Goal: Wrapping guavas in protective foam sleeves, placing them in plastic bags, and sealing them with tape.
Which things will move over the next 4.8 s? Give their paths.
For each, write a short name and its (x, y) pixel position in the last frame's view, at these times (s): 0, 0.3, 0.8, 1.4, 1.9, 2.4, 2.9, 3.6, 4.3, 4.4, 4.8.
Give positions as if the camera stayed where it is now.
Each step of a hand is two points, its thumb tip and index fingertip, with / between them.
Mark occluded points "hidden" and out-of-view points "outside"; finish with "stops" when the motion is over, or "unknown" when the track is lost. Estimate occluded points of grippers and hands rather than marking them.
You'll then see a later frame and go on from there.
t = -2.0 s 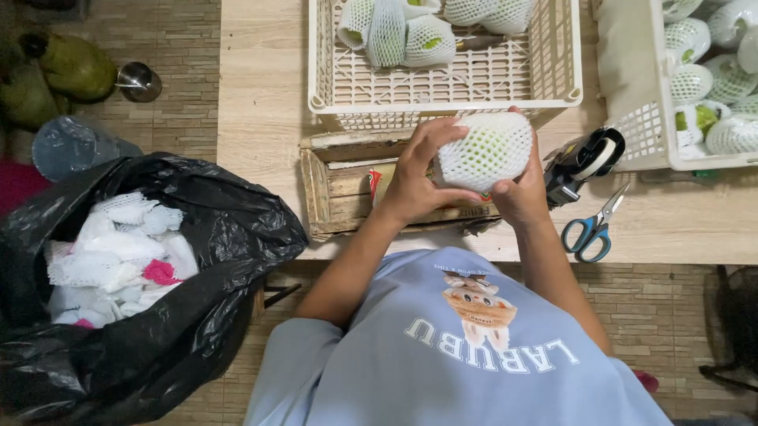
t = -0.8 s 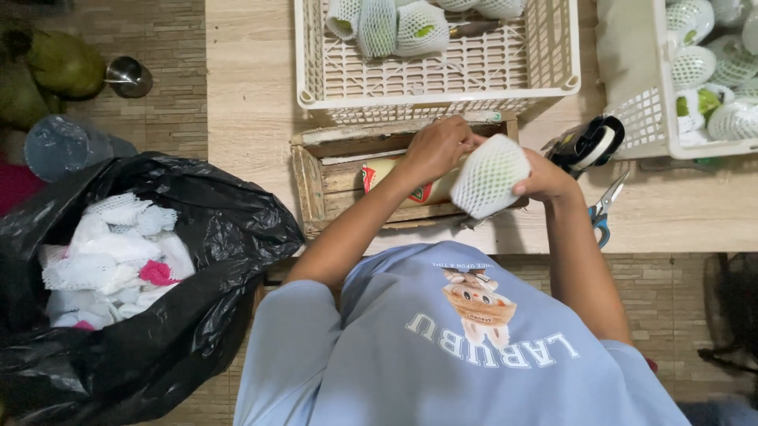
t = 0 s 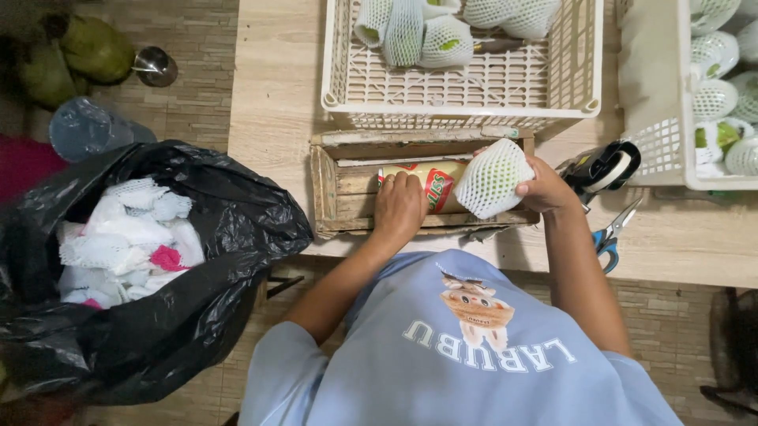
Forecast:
guava in white foam net: (493, 179) (503, 171) (512, 170) (526, 187) (456, 189) (468, 166) (460, 177) (461, 177) (463, 181) (467, 177) (457, 210)
roll of cling film with red label: (436, 188) (449, 185) (441, 183) (433, 191) (446, 174) (435, 180) stops
left hand: (420, 191)/(413, 192) (426, 165)/(418, 162) (411, 160)/(411, 158) (483, 153)/(489, 154) (508, 104)/(503, 99) (513, 227)/(492, 218) (425, 282)/(433, 272) (463, 182)/(436, 164) (464, 219)/(439, 147) (459, 215)/(418, 152) (448, 191)/(447, 186)
right hand: (505, 191)/(484, 156) (519, 183)/(500, 153) (534, 183)/(509, 148) (547, 207)/(543, 153) (470, 188)/(474, 177) (511, 173)/(487, 173) (481, 165)/(470, 171) (493, 192)/(505, 173) (495, 173)/(459, 169) (486, 175)/(467, 159) (468, 253)/(473, 187)

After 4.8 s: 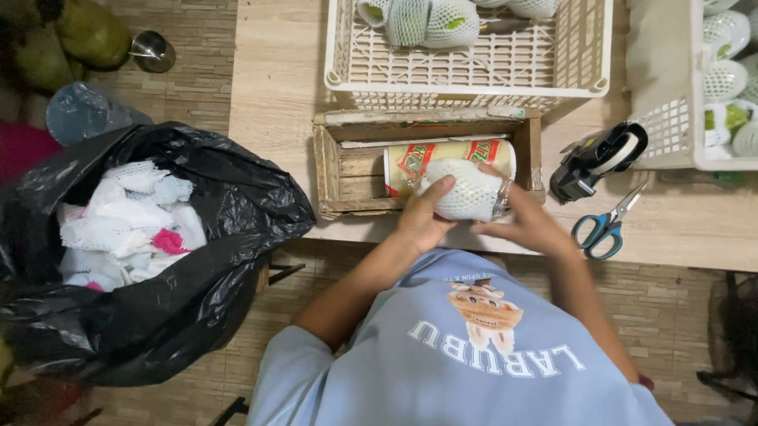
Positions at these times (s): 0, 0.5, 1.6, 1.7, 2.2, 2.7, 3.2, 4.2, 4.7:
guava in white foam net: (462, 191) (469, 191) (472, 208) (471, 208) (448, 184) (437, 189) (409, 164) (503, 164) (474, 188)
blue-handled scissors: (610, 221) (611, 221) (470, 162) (439, 161) (478, 143) (428, 151) (560, 208) (587, 216) (587, 216)
left hand: (453, 171)/(451, 168) (464, 204)/(459, 170) (465, 204)/(461, 180) (465, 204)/(463, 177) (424, 178)/(435, 156) (399, 174)/(428, 162) (379, 156)/(402, 133) (480, 184)/(471, 128) (447, 137)/(448, 139)
right hand: (473, 235)/(479, 167) (590, 233)/(604, 247) (484, 186)/(487, 156) (456, 176)/(459, 152) (501, 179)/(500, 133) (435, 180)/(434, 152) (548, 218)/(563, 197) (512, 208)/(483, 205) (481, 209)/(481, 161)

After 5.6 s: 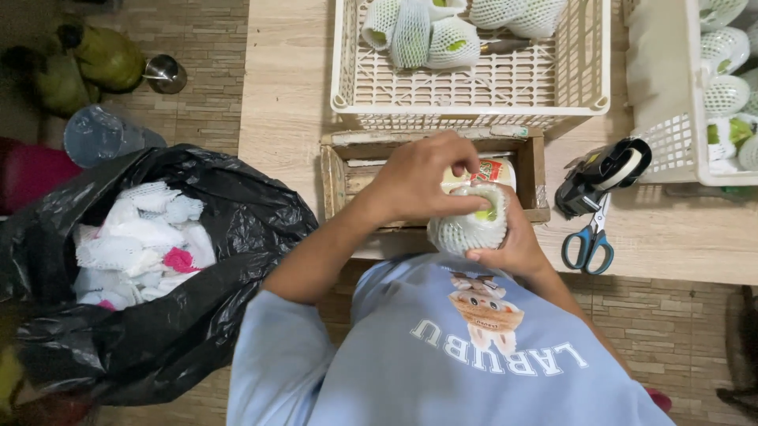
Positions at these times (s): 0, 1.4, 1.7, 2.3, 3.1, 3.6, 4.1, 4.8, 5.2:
guava in white foam net: (469, 221) (466, 234) (469, 232) (483, 230) (484, 221) (516, 228) (475, 240) (500, 219) (467, 205)
left hand: (485, 203)/(473, 170) (460, 220)/(488, 191) (463, 192)/(464, 193) (452, 208)/(477, 198) (457, 188)/(453, 188) (481, 197)/(493, 195) (476, 206)/(487, 207) (469, 197)/(478, 189) (448, 177)/(444, 178)
right hand: (468, 259)/(481, 186) (470, 265)/(467, 203) (467, 261)/(466, 202) (515, 245)/(466, 193) (521, 220)/(464, 192) (567, 257)/(528, 163) (513, 179)/(454, 190) (557, 218)/(520, 163) (458, 246)/(495, 177)

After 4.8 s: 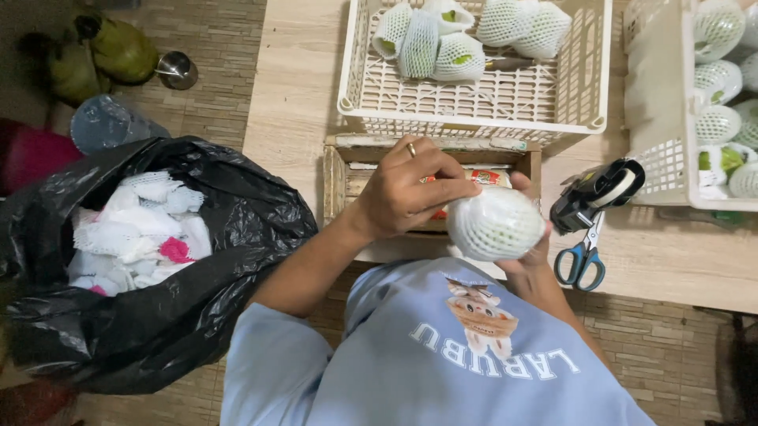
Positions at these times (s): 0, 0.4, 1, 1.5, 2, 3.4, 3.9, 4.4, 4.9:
guava in white foam net: (495, 224) (464, 208) (517, 215) (665, 145) (647, 147) (639, 172) (643, 181) (633, 179) (619, 178)
left hand: (466, 196)/(474, 190) (447, 179)/(443, 180) (506, 204)/(511, 197) (650, 160)/(629, 140) (642, 161)/(613, 143) (634, 195)/(630, 130) (652, 215)/(643, 146) (631, 169)/(636, 144) (619, 225)/(617, 146)
right hand: (550, 229)/(518, 174) (453, 250)/(493, 183) (497, 256)/(562, 215) (601, 210)/(586, 213) (600, 211)/(595, 213) (640, 189)/(640, 216) (666, 195)/(636, 230) (628, 202)/(632, 229) (679, 236)/(625, 161)

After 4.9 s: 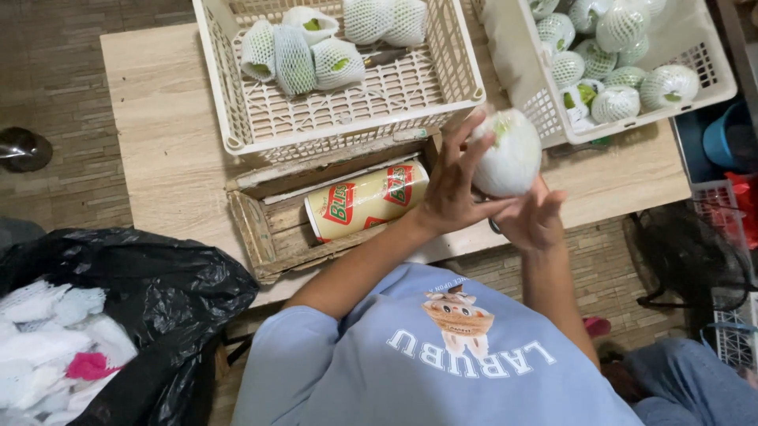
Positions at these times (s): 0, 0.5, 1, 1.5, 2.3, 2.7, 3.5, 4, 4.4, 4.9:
guava in white foam net: (506, 153) (478, 183) (473, 191) (460, 205) (462, 207) (461, 206) (469, 199) (464, 200) (462, 201) (458, 211)
left hand: (520, 194)/(494, 130) (460, 185)/(452, 188) (461, 194)/(455, 159) (450, 195)/(452, 173) (437, 172)/(432, 177) (434, 175)/(427, 186) (424, 197)/(426, 206) (419, 186)/(413, 189) (427, 215)/(438, 173) (436, 207)/(444, 197)
right hand: (568, 190)/(507, 132) (502, 219)/(486, 141) (486, 221)/(484, 155) (472, 240)/(483, 167) (456, 242)/(489, 174) (451, 244)/(487, 177) (467, 234)/(507, 165) (464, 236)/(504, 167) (462, 234)/(500, 169) (508, 235)/(484, 161)

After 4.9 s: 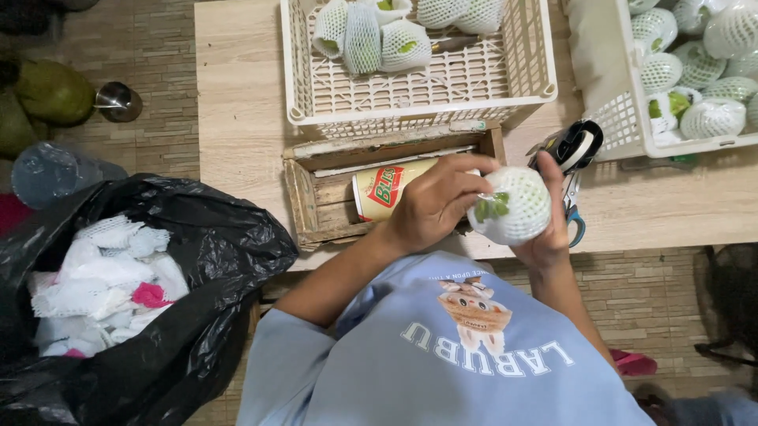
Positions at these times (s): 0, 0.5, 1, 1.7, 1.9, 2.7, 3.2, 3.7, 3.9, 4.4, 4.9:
guava in white foam net: (510, 206) (495, 211) (499, 212) (503, 206) (504, 208) (512, 215) (497, 240) (479, 199) (468, 195) stops
left hand: (488, 196)/(498, 188) (490, 217)/(495, 185) (499, 213)/(491, 184) (470, 194)/(483, 184) (471, 196)/(480, 175) (478, 206)/(500, 199) (499, 215)/(512, 212) (451, 160)/(460, 154) (453, 157)/(462, 152) (435, 173)/(445, 166) (447, 171)/(447, 169)
right hand: (560, 240)/(547, 159) (469, 256)/(503, 171) (469, 245)/(509, 180) (476, 244)/(523, 174) (478, 246)/(525, 176) (504, 256)/(531, 177) (502, 252)/(529, 176) (532, 166)/(466, 157) (510, 214)/(491, 164) (499, 223)/(483, 149) (479, 207)/(475, 152)

